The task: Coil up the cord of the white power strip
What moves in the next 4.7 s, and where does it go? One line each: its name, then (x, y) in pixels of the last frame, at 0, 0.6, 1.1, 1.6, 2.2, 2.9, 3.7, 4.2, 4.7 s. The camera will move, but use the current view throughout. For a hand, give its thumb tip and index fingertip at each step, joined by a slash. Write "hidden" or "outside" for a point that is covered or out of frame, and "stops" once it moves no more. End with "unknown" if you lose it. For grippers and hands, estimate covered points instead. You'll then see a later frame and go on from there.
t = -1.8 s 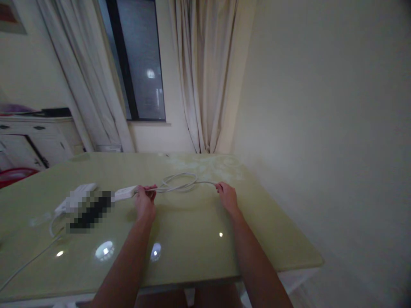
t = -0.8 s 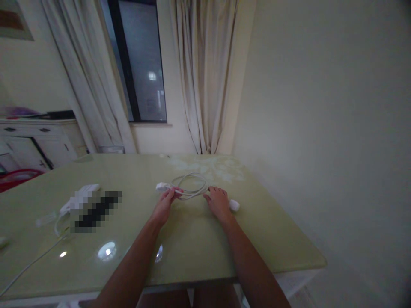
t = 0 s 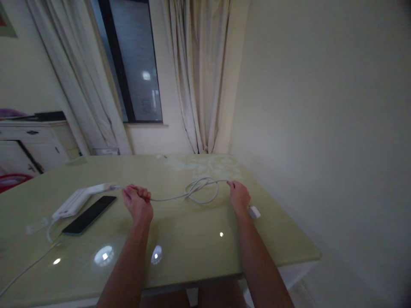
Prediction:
small white power strip with cord: (96, 189) (126, 168) (131, 163) (179, 161) (188, 167) (204, 183) (202, 177) (185, 218) (182, 213)
left hand: (129, 184)/(135, 189) (141, 180)/(146, 185) (144, 183)/(147, 186) (177, 186)/(179, 188) (183, 193)/(185, 192) (197, 202)/(200, 197) (199, 200)/(195, 189) (200, 206)/(203, 195) (199, 202)/(201, 194)
right hand: (229, 182)/(230, 187) (229, 176)/(233, 184) (239, 176)/(236, 178) (211, 186)/(207, 182) (208, 185)/(206, 189) (199, 195)/(194, 197) (196, 191)/(192, 196) (198, 190)/(195, 204) (199, 195)/(197, 206)

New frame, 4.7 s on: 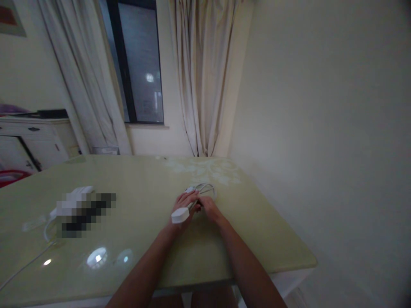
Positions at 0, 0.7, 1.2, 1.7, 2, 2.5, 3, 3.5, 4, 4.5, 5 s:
small white power strip with cord: (180, 216) (184, 205) (204, 215) (201, 199) (197, 200) (187, 198) (165, 189) stops
left hand: (197, 205)/(200, 197) (165, 188)/(169, 191) (138, 187)/(146, 193) (160, 180)/(162, 186) (188, 204)/(186, 191) (172, 201)/(170, 195) (158, 201)/(158, 190) (203, 204)/(206, 205) (201, 205)/(204, 204) (200, 204)/(203, 201) (193, 198)/(196, 192)
right hand: (198, 197)/(195, 209) (193, 198)/(191, 196) (192, 212)/(196, 212) unknown

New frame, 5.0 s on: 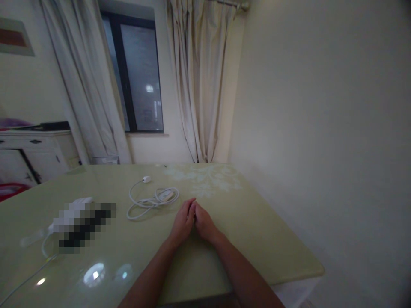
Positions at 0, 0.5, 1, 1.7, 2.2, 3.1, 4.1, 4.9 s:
small white power strip with cord: (166, 196) (166, 196) (169, 198) (199, 198) (199, 195) (194, 198) (193, 196) (190, 203)
left hand: (194, 205)/(196, 200) (178, 206)/(179, 195) (162, 206)/(163, 202) (190, 206)/(192, 201) (164, 202)/(158, 195) (174, 199)/(178, 198) (192, 216)/(193, 200) (181, 209)/(185, 205)
right hand: (192, 211)/(188, 211) (197, 215)/(188, 206) (192, 206)/(192, 205) (202, 202)/(206, 194) (205, 203)/(207, 192) (206, 206)/(207, 194) (203, 202)/(204, 195) (191, 210)/(193, 196)

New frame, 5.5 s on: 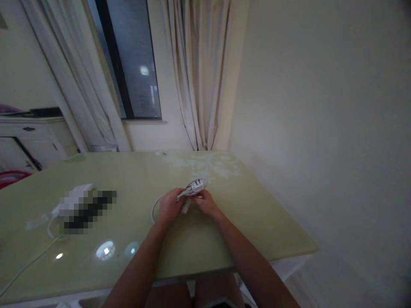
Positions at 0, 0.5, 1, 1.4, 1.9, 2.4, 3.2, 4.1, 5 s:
small white power strip with cord: (187, 204) (188, 220) (190, 224) (191, 224) (192, 223) (191, 219) (191, 207) stops
left hand: (183, 194)/(186, 192) (186, 190)/(185, 188) (171, 187)/(169, 188) (172, 191)/(169, 189) (173, 186)/(168, 184) (164, 186)/(162, 184) (143, 187)/(151, 186) unknown
right hand: (188, 196)/(187, 192) (198, 184)/(197, 188) (209, 183)/(211, 183) (210, 185)/(210, 183) (215, 178)/(210, 183) (203, 184)/(203, 188) (184, 214)/(194, 181) (198, 187)/(200, 182) (205, 185)/(203, 183)

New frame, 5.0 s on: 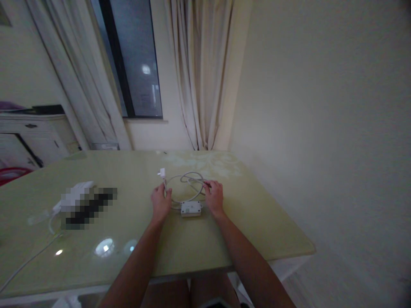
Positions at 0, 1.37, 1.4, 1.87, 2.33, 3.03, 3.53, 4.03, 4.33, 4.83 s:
small white power strip with cord: (191, 208) (189, 204) (189, 204) (190, 206) (187, 203) (187, 199) (188, 200) (192, 198) (188, 196) (180, 197)
left hand: (171, 188)/(170, 184) (174, 185)/(174, 182) (177, 186)/(177, 182) (180, 187)/(181, 185) (175, 183)/(180, 179) (189, 189)/(191, 185) (191, 193)/(189, 183) (191, 192)/(187, 180) (184, 190)/(185, 181) (179, 187)/(179, 184)
right hand: (205, 184)/(203, 182) (204, 184)/(201, 181) (204, 185)/(200, 181) (204, 183)/(201, 179) (199, 184)/(198, 179) (193, 188)/(187, 184) (202, 185)/(201, 182) (218, 177)/(220, 178) (219, 177)/(221, 176) (220, 177)/(230, 170)

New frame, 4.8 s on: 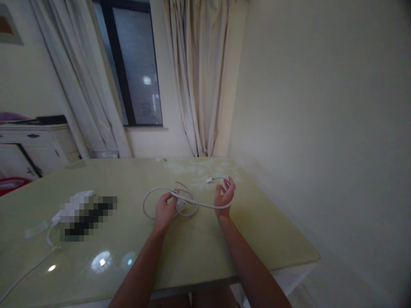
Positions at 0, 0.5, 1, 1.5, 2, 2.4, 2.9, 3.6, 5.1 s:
left hand: (179, 194)/(179, 192) (173, 190)/(177, 193) (165, 194)/(166, 197) (177, 195)/(177, 197) (183, 196)/(184, 190) (184, 196)/(181, 186) (188, 198)/(190, 191) (181, 191)/(183, 188) (183, 193)/(186, 200)
right hand: (220, 184)/(230, 176) (213, 188)/(224, 177) (202, 201)/(202, 197) (214, 188)/(211, 185) (210, 189)/(209, 185) (209, 188)/(211, 183) (197, 193)/(198, 185) (215, 184)/(214, 188) (192, 204)/(193, 201)

